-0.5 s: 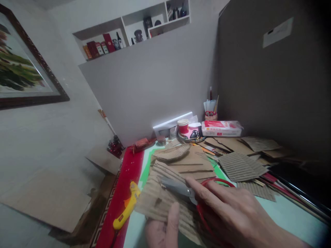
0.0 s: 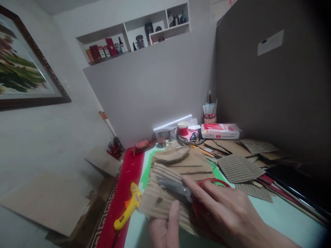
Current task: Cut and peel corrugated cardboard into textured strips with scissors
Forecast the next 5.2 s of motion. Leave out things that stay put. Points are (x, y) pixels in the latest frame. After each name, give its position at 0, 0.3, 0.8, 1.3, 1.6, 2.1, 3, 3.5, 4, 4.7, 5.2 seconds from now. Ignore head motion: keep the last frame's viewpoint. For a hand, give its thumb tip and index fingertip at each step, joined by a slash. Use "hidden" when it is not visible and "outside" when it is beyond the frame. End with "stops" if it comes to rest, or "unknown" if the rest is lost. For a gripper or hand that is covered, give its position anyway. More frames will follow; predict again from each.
long corrugated cardboard strip: (173, 203) (175, 203) (176, 205) (188, 218) (201, 223) (189, 223) (205, 232) (208, 236) (153, 188) (142, 185) (146, 189)
red-handled scissors: (192, 194) (195, 200) (196, 202) (202, 192) (233, 159) (206, 188) (220, 185) stops
left hand: (174, 196)/(177, 194) (175, 197)/(180, 196) (177, 196)/(176, 193) (175, 197)/(175, 200) (189, 204)/(184, 206) (179, 196)/(171, 176) (205, 210)/(189, 194) (201, 213)/(193, 195) (182, 202)/(181, 190) (185, 209)/(179, 200) (201, 216)/(188, 201)
right hand: (200, 196)/(184, 178) (203, 203)/(181, 181) (203, 199)/(185, 180) (206, 189)/(189, 176) (230, 164)/(218, 147) (213, 192)/(206, 188) (216, 179)/(205, 184) (217, 167)/(217, 172) (208, 193)/(199, 193) (209, 203)/(205, 198) (206, 202)/(215, 218)

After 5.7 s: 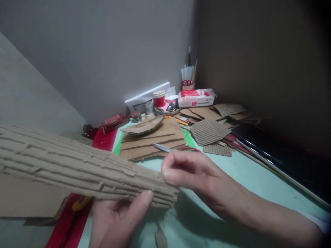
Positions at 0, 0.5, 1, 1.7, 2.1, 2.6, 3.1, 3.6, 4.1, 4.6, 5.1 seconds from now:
long corrugated cardboard strip: (83, 167) (93, 159) (98, 161) (87, 154) (85, 160) (76, 150) (87, 148) (85, 150) (78, 147) (73, 147) (77, 150)
small brown paper scrap: hidden hidden hidden hidden hidden (174, 158) (203, 124) hidden hidden hidden hidden
left hand: (160, 185)/(153, 180) (156, 187)/(157, 179) (149, 183)/(148, 172) (152, 178)/(153, 166) (155, 180)/(145, 161) (148, 182)/(137, 169) (141, 180)/(121, 207) (134, 174)/(124, 180) (147, 179)/(129, 194) (133, 176)/(120, 188) (136, 179)/(121, 186)
right hand: (156, 175)/(170, 185) (157, 184)/(165, 191) (156, 178)/(169, 186) (166, 165)/(175, 180) (167, 159)/(175, 172) (173, 143)/(181, 154) (200, 110)/(212, 124) (181, 184)/(152, 188) (173, 178)/(162, 187) (170, 175)/(174, 187) (172, 191)/(180, 203)

